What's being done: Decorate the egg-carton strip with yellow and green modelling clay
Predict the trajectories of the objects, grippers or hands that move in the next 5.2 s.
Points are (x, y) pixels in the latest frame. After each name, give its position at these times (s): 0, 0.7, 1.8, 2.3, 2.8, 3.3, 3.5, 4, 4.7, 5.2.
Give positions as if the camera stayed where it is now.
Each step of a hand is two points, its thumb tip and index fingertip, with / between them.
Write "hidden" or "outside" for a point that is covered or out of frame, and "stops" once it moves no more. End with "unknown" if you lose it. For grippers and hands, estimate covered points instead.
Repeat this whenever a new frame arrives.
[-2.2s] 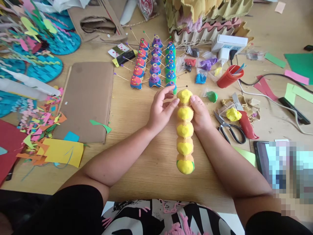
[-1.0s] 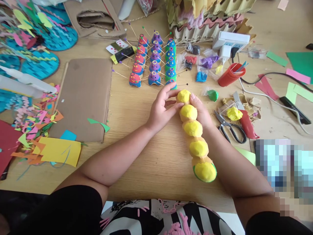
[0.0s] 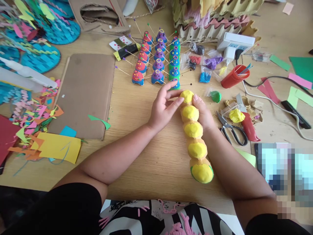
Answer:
egg-carton strip with yellow clay: (194, 132) (200, 134) (183, 133) (181, 133) (178, 131) (177, 132) stops
thin blue sculpting tool: hidden hidden hidden hidden (195, 93) (205, 93) (210, 93) (201, 95) (200, 95) (202, 97)
left hand: (183, 101)/(178, 82) (181, 98)/(175, 83) (188, 100)/(185, 104) (183, 94)/(184, 102) (177, 87)/(181, 96) (180, 87)/(177, 99) (180, 88)/(176, 99) (183, 92)/(177, 103) (182, 89)/(179, 101) (182, 89)/(179, 101)
right hand: (193, 92)/(191, 101) (196, 92)/(187, 101) (196, 95)/(185, 99) (195, 96)/(186, 102) (197, 92)/(192, 92) (199, 89)/(199, 88) (208, 87)/(198, 94) (194, 94)/(191, 98) (192, 95)/(189, 96) (191, 97)/(191, 99)

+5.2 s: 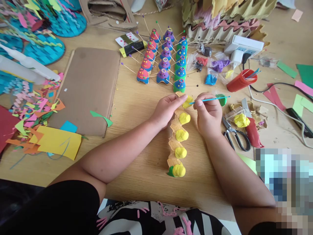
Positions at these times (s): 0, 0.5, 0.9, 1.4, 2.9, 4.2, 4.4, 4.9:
egg-carton strip with yellow clay: (179, 135) (177, 136) (177, 137) (178, 138) (178, 142) (172, 135) (171, 137) (179, 134)
thin blue sculpting tool: (209, 99) (209, 99) (209, 99) (209, 98) (204, 97) (208, 105) (207, 107) (207, 109)
left hand: (189, 91)/(185, 102) (190, 92)/(183, 105) (193, 94)/(182, 107) (192, 94)/(179, 110) (197, 99)/(180, 115) (186, 90)/(186, 104) (183, 89)/(187, 106) (186, 90)/(192, 100)
right hand: (197, 99)/(197, 101) (195, 101)/(194, 102) (194, 101)/(194, 102) (195, 101)/(195, 102) (191, 101)/(195, 104) (198, 95)/(195, 99) (196, 97)/(192, 102) (199, 97)/(191, 103)

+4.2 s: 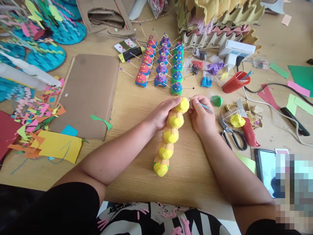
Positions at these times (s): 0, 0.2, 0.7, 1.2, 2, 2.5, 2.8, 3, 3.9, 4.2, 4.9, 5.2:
egg-carton strip with yellow clay: (170, 136) (169, 138) (177, 135) (178, 135) (179, 135) (179, 135) (181, 132) stops
left hand: (181, 93)/(183, 106) (179, 92)/(184, 108) (182, 93)/(189, 102) (185, 97)/(188, 104) (187, 96)/(185, 104) (189, 97)/(183, 105) (181, 96)/(183, 95) (182, 104)/(191, 96) (184, 107)/(190, 100) (184, 110)/(190, 98) (181, 107)/(190, 99) (184, 109)/(190, 100)
right hand: (193, 98)/(191, 101) (192, 99)/(189, 103) (194, 100)/(187, 105) (191, 104)/(188, 105) (193, 102)/(187, 103) (193, 102)/(186, 103) (198, 99)/(190, 102) (198, 98)/(191, 101) (196, 99)/(190, 101) (197, 98)/(189, 100) (196, 98)/(189, 101) (194, 100)/(189, 100)

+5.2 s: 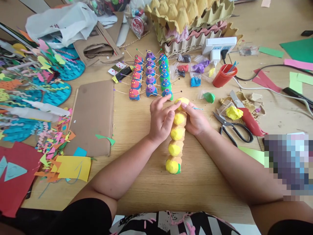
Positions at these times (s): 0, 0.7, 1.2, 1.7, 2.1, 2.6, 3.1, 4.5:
egg-carton strip with yellow clay: (178, 134) (176, 134) (175, 135) (174, 137) (174, 137) (174, 139) (176, 136) (169, 137)
thin blue sculpting tool: (197, 108) (198, 109) (197, 109) (194, 110) (193, 110) (191, 111) hidden (192, 110)
left hand: (173, 113)/(180, 103) (172, 112)/(180, 103) (172, 106)/(171, 93) (176, 108)/(176, 100) (171, 104)/(173, 93) (170, 101)/(172, 94) (172, 102)/(172, 94) (169, 101)/(165, 92)

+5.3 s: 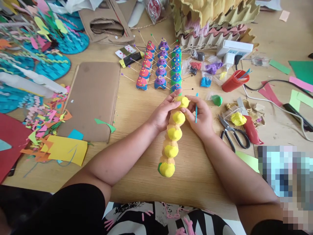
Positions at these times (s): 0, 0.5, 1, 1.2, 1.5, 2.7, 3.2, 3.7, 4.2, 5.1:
egg-carton strip with yellow clay: (174, 134) (174, 134) (174, 135) (174, 135) (172, 134) (172, 134) (173, 135) (177, 134) (183, 133) (185, 139)
left hand: (181, 100)/(181, 91) (179, 96)/(178, 93) (179, 96)/(179, 95) (178, 96)/(179, 95) (178, 96)/(179, 94) (178, 97)/(178, 94) (182, 96)/(179, 94) (182, 96)/(182, 93) (189, 104)/(183, 92) (186, 101)/(182, 90)
right hand: (179, 109)/(182, 98) (180, 107)/(180, 99) (177, 109)/(180, 100) (180, 108)/(180, 99) (180, 107)/(181, 100) (178, 109)/(181, 101) (177, 109)/(180, 99) (184, 104)/(183, 99) (190, 102)/(189, 96) (186, 105)/(190, 103)

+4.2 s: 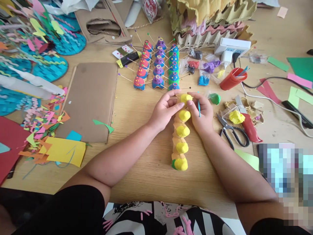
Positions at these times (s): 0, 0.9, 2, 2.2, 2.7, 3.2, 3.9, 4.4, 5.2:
egg-carton strip with yellow clay: (181, 132) (184, 138) (178, 140) (178, 142) (178, 143) (177, 143) (179, 141) stops
left hand: (186, 103)/(180, 91) (184, 100)/(179, 89) (179, 97)/(181, 92) (181, 101)/(183, 93) (183, 101)/(183, 95) (183, 105)/(182, 95) (183, 102)/(182, 93) (182, 102)/(180, 91) (185, 104)/(184, 90)
right hand: (187, 100)/(186, 95) (183, 104)/(188, 102) (191, 102)/(195, 105) (189, 104)/(193, 106) (188, 105)/(194, 108) (184, 107)/(192, 108) (189, 102)/(194, 106) (192, 98)/(196, 105) (193, 99)/(195, 105)

